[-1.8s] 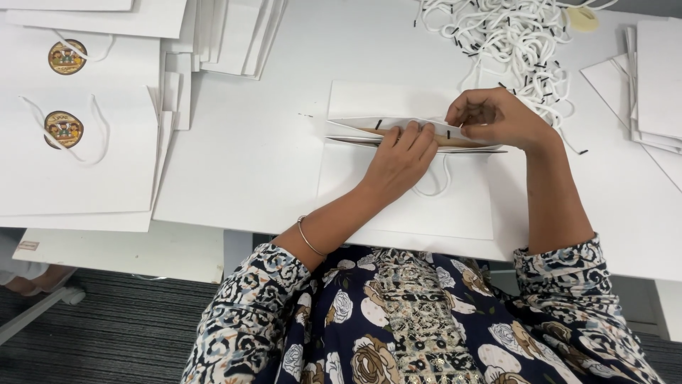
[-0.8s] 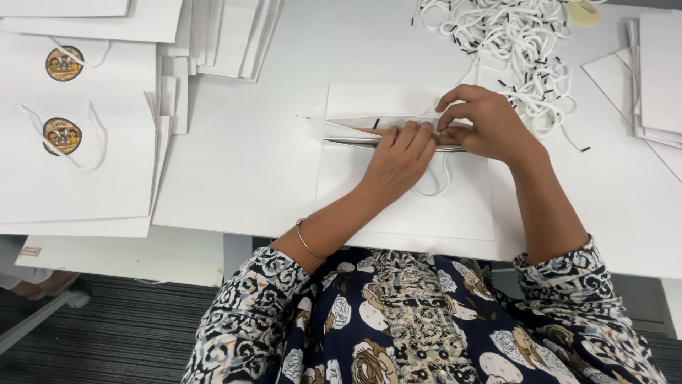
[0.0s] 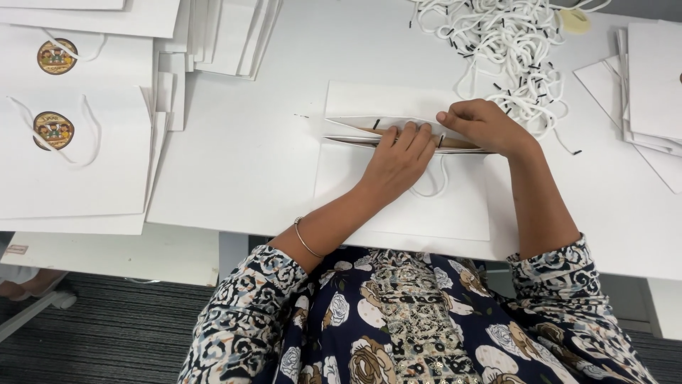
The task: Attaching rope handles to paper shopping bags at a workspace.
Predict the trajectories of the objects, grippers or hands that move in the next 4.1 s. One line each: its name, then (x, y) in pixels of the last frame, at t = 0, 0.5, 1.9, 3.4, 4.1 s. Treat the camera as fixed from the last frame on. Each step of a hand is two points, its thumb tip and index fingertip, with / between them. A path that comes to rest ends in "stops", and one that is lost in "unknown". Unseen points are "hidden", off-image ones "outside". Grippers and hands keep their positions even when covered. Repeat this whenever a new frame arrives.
white paper bag with round logo: (407, 163) (408, 163) (399, 84) outside outside
white rope handle with black tips: (430, 117) (454, 117) (418, 101) outside outside
left hand: (422, 151)/(429, 134) (421, 152)/(423, 140) (379, 114)/(313, 90) (213, 24)/outside (373, 70)/(337, 18)
right hand: (439, 117)/(457, 136) (460, 96)/(458, 111) (458, 91)/(455, 82) (428, 125)/(428, 115) (427, 126)/(427, 115)

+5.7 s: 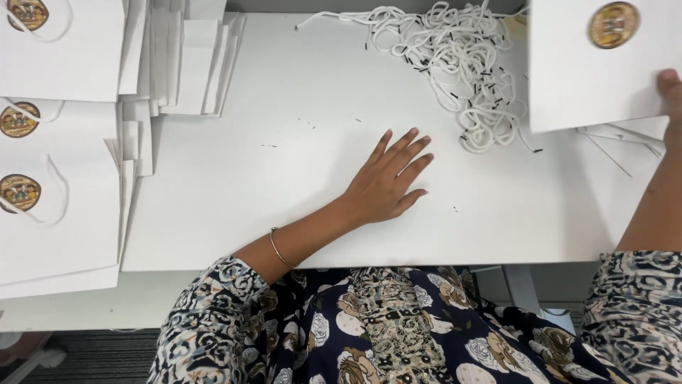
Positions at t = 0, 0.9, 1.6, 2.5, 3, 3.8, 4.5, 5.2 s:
white paper bag with round logo: (610, 51) (369, 185) stops
white rope handle with black tips: hidden (454, 100) (408, 82) (423, 150) (420, 149) (420, 150) (414, 154) (395, 162)
left hand: (421, 195)/(425, 156) (370, 186)/(332, 133) (371, 171)/(338, 130) (325, 151)/(332, 128) (321, 146)/(331, 135) (323, 150)/(332, 136) (329, 152)/(332, 136) (338, 153)/(335, 143)
right hand: (667, 76)/(661, 75) (430, 110)/(434, 104) (419, 83)/(419, 85) (349, 180)/(345, 176) (346, 175)/(347, 173) (351, 146)/(348, 141) (343, 140)/(357, 130) (344, 153)/(353, 132)

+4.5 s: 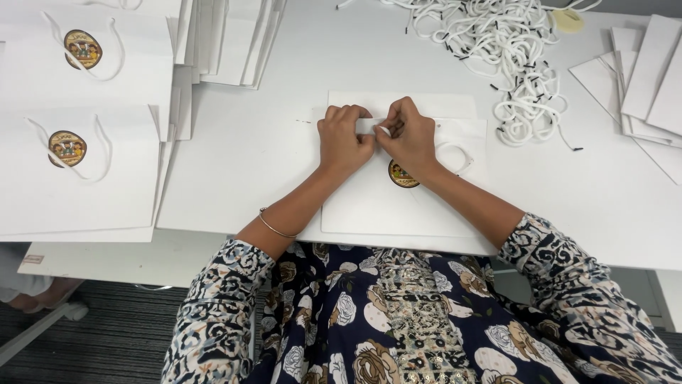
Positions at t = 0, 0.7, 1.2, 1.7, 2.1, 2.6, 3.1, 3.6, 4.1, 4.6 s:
white paper bag with round logo: (405, 170) (407, 171) (407, 174) (407, 175) (408, 174) (406, 172) (407, 170) (406, 175) (410, 178) (412, 182)
white rope handle with black tips: (450, 146) (429, 153) (427, 156) (425, 159) (423, 157) (417, 153) (407, 145) (412, 166) (416, 172) (437, 178)
left hand: (361, 137)/(366, 121) (371, 139)/(369, 128) (375, 138)/(369, 105) (385, 137)/(369, 112) (383, 135)/(366, 107) (382, 135)/(365, 106) (379, 133)/(369, 108) (370, 133)/(372, 109) (392, 170)/(411, 146) (430, 207)/(414, 144)
right hand: (377, 126)/(393, 117) (377, 140)/(389, 119) (377, 143)/(378, 123) (377, 119)/(379, 125) (377, 118)/(373, 121) (377, 115)/(372, 109) (390, 149)/(405, 135) (412, 169)/(414, 170) (404, 165)/(405, 173) (480, 106)/(487, 133)

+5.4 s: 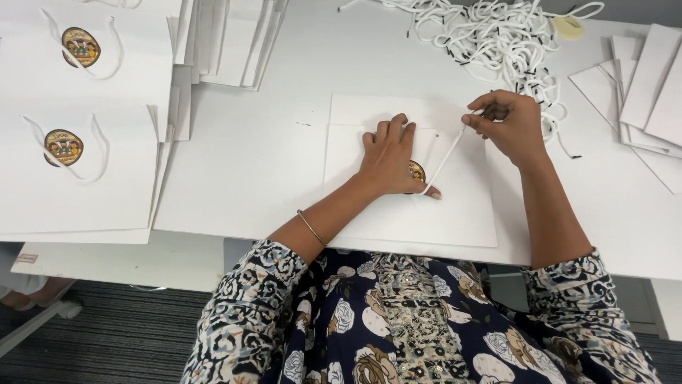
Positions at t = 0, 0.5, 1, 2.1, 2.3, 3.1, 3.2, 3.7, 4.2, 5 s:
white rope handle with black tips: (433, 181) (437, 184) (438, 178) (439, 175) (438, 177) (438, 177) (439, 178) (433, 174) (434, 172) (441, 198)
left hand: (437, 204)/(405, 128) (436, 204)/(408, 139) (438, 178)/(416, 125) (437, 165)/(418, 128) (429, 155)/(418, 129) (406, 151)/(415, 138) (405, 151)/(415, 138) (413, 145)/(413, 136) stops
right hand: (464, 121)/(471, 113) (462, 123)/(463, 119) (464, 127)/(462, 121) (451, 140)/(457, 139) (449, 141)/(456, 141) (437, 142)/(438, 128) (440, 142)/(440, 134) (448, 133)/(469, 125) (447, 136)/(454, 143) (447, 204)/(458, 203)

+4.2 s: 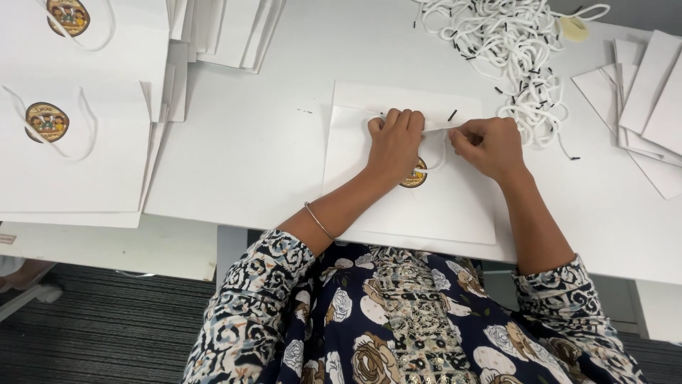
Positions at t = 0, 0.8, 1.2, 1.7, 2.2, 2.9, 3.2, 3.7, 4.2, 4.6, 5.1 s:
white rope handle with black tips: (436, 166) (443, 192) (436, 155) (429, 164) (432, 160) (426, 165) (426, 165) (400, 179) (391, 181) stops
white rope handle with black tips: hidden hidden hidden (517, 116) (527, 111) (516, 109) (504, 100) (479, 105) (420, 101) (408, 102) (409, 105)
left hand: (418, 138)/(419, 129) (417, 138)/(414, 130) (435, 156)/(421, 123) (431, 157)/(425, 124) (427, 140)/(440, 125) (424, 154)/(426, 135) (422, 151)/(424, 142) (419, 151)/(417, 147) stops
right hand: (450, 130)/(457, 138) (448, 199)/(459, 197) (495, 115)/(506, 122) (511, 123)/(513, 117) (536, 96)/(533, 97) (518, 95)/(514, 88) (494, 95)/(496, 89) (452, 108)/(453, 102) (398, 103)/(396, 98) (386, 107)/(383, 97) (382, 113)/(386, 110)

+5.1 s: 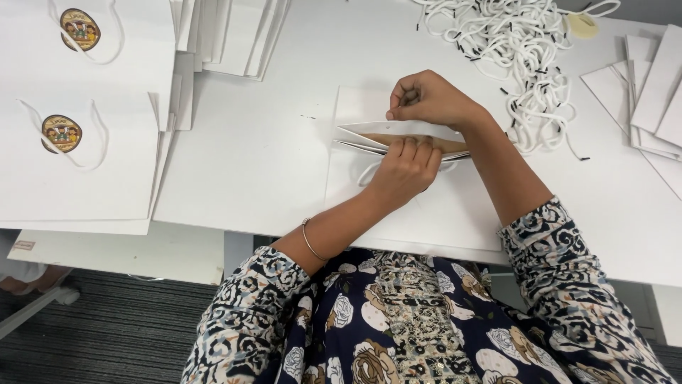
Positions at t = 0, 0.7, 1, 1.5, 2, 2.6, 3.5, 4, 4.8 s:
white rope handle with black tips: (418, 109) (417, 112) (409, 114) (407, 115) (408, 115) (406, 115) (431, 86) (462, 75) (431, 93)
right hand: (390, 117)/(395, 114) (399, 118)/(390, 117) (395, 126)/(385, 125) (388, 134)/(386, 129) (399, 131)/(386, 121) (387, 133)/(381, 129) (431, 61)/(436, 56) (506, 40)/(505, 32) (469, 114)/(464, 112)

